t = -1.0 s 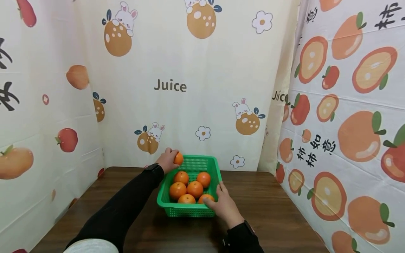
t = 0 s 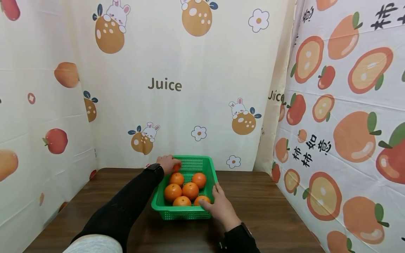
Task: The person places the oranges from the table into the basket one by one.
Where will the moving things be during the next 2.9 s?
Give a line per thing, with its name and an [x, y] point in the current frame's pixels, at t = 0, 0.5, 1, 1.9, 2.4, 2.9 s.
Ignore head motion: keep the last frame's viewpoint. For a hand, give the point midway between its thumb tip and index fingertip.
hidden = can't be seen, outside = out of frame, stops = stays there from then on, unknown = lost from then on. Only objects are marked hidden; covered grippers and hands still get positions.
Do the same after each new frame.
left hand: [177, 169] [173, 172] [173, 172] [169, 188] [170, 196] [169, 195]

